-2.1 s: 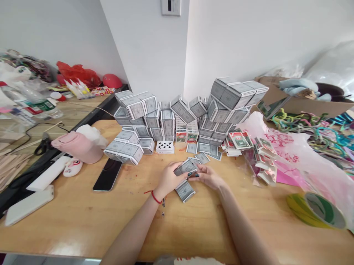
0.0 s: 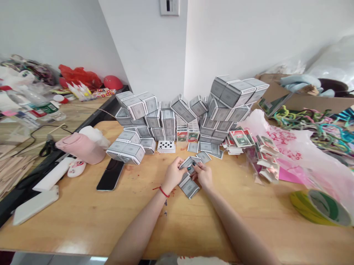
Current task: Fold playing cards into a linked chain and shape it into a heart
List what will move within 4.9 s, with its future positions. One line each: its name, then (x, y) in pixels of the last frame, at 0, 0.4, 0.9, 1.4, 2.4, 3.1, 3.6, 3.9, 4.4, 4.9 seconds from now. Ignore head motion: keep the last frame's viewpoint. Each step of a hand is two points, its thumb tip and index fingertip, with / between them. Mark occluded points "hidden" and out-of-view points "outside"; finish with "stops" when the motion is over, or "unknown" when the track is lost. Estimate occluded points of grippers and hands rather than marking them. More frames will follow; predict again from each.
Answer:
linked chain of folded playing cards: (189, 178) (186, 174) (187, 172) (185, 169) (181, 162) (175, 158) stops
folded three of hearts card: (218, 155) (218, 155) (215, 156) (215, 158) (201, 155) (191, 168) (191, 169) stops
left hand: (188, 169)/(186, 166) (184, 166)/(184, 161) (182, 166)/(181, 164) (177, 165)/(174, 154) (171, 158)/(164, 152) stops
right hand: (192, 164)/(193, 169) (213, 158)/(213, 155) (213, 159)/(220, 150) (213, 159)/(219, 154) (208, 162)/(202, 156) (191, 175)/(191, 163) stops

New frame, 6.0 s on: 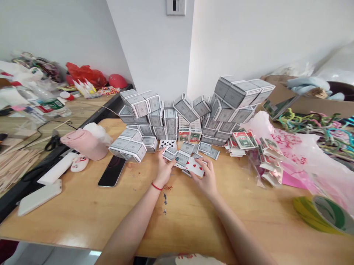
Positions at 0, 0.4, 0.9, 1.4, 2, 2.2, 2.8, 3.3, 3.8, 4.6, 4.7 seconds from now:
linked chain of folded playing cards: (181, 157) (181, 156) (186, 160) (186, 162) (187, 162) (187, 162) (188, 160) (189, 167) (188, 169) (185, 170) (185, 170)
folded three of hearts card: (195, 167) (194, 167) (202, 166) (202, 167) (202, 167) (202, 167) (204, 165) (202, 164) (204, 167) (201, 167) (200, 167)
left hand: (177, 160)/(166, 149) (177, 159)/(166, 149) (176, 160)/(169, 153) (179, 167)/(178, 157) (180, 166)/(176, 160) (180, 167)/(177, 160) (180, 167)/(178, 159) (177, 165)/(178, 152) (178, 168)/(178, 154) stops
right hand: (192, 171)/(195, 160) (191, 171)/(194, 160) (199, 166)/(203, 161) (200, 165)/(206, 165) (198, 166)/(205, 166) (198, 166)/(205, 166) (202, 164)/(208, 165) (205, 164)/(208, 152) (204, 166)/(209, 160) (200, 169)/(198, 165) (200, 167)/(198, 166)

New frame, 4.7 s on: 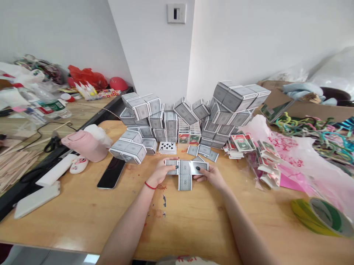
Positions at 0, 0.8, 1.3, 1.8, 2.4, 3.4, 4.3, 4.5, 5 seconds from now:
right hand: (199, 169)/(197, 168) (199, 170)/(198, 171) (204, 167)/(204, 167) (198, 167)/(198, 167) (196, 169)/(196, 170) (195, 170)/(195, 176) stops

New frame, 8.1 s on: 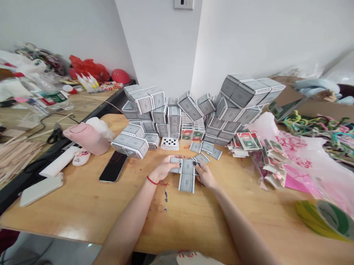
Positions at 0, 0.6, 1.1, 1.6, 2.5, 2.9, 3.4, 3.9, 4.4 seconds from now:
linked chain of folded playing cards: (186, 172) (187, 170) (186, 171) (187, 172) (188, 166) (193, 163) (194, 165) (193, 167) (192, 169)
folded three of hearts card: (197, 169) (199, 167) (198, 169) (198, 168) (199, 161) (208, 164) (208, 167) (206, 165) (204, 166)
left hand: (182, 165)/(183, 157) (182, 165)/(183, 156) (182, 167)/(183, 158) (182, 166)/(183, 158) (181, 162)/(181, 151) (187, 171)/(186, 161) (187, 172)/(185, 161) (185, 169)/(183, 159) (185, 168)/(183, 158)
right hand: (194, 163)/(196, 170) (197, 166)/(199, 171) (197, 168)/(198, 175) (196, 167)/(198, 174) (196, 166)/(197, 165) (200, 167)/(203, 166) (200, 169)/(200, 169) (206, 166)/(210, 166) (204, 167)/(207, 168)

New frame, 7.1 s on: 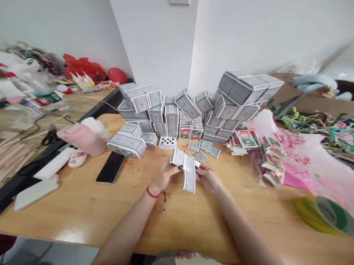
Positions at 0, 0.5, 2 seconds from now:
linked chain of folded playing cards: (188, 169) (188, 169) (166, 172)
folded three of hearts card: (197, 168) (196, 167) (176, 183)
left hand: (182, 167)/(183, 159) (185, 174)/(181, 158) unknown
right hand: (195, 170)/(198, 168) (195, 165)/(193, 168) (176, 184)/(174, 196)

